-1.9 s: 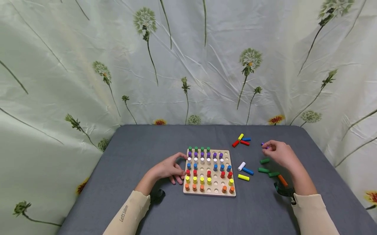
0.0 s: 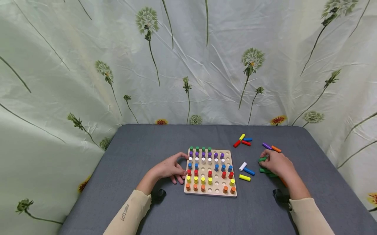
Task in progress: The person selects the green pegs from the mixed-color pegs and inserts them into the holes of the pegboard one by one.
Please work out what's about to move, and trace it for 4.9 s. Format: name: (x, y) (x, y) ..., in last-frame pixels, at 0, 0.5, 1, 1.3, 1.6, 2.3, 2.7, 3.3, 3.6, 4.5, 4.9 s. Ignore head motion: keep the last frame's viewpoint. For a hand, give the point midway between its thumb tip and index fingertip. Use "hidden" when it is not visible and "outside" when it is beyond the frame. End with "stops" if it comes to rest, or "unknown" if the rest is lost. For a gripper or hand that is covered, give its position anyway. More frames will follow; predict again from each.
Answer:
green peg: (263, 159) (258, 155) (250, 147) (242, 143) (235, 142) (221, 145) (217, 147) (215, 149) stops
right hand: (262, 162) (258, 159) (249, 151) (241, 147) (233, 145) (218, 147) (216, 149) (214, 152) (214, 153) (218, 148) (224, 148)

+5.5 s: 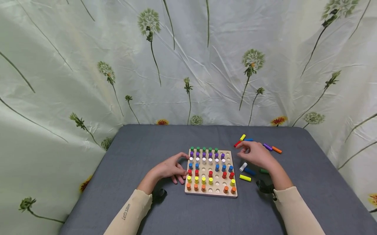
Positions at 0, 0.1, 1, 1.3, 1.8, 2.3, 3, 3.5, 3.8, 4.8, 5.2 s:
green peg: (265, 171) (265, 171) (265, 171) (263, 171) (263, 171) (262, 170) (255, 156) (246, 150) (237, 149) (224, 149) (222, 149)
right hand: (236, 153) (238, 153) (260, 167) (262, 171) (264, 172) (262, 172) (256, 160) (246, 155) (237, 152) (223, 150) (222, 152)

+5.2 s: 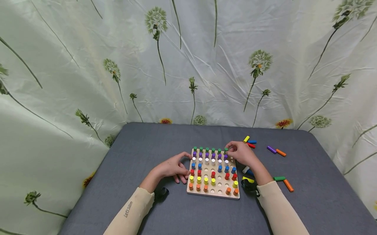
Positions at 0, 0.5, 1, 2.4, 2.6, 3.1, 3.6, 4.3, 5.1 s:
green peg: (280, 178) (280, 178) (280, 178) (280, 178) (280, 178) (280, 178) (280, 178) (278, 178) (269, 170)
right hand: (225, 152) (225, 152) (225, 154) (249, 151) (254, 154) (265, 163) (271, 174) (275, 181) (267, 173)

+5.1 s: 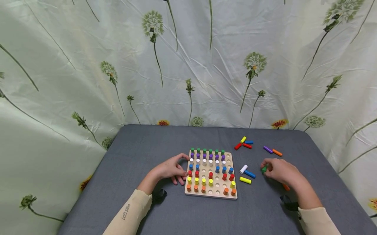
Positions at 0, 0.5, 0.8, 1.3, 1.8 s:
green peg: (265, 169) (253, 164) (247, 159) (238, 153) hidden
right hand: (264, 173) (251, 167) (244, 163) (235, 156) unknown

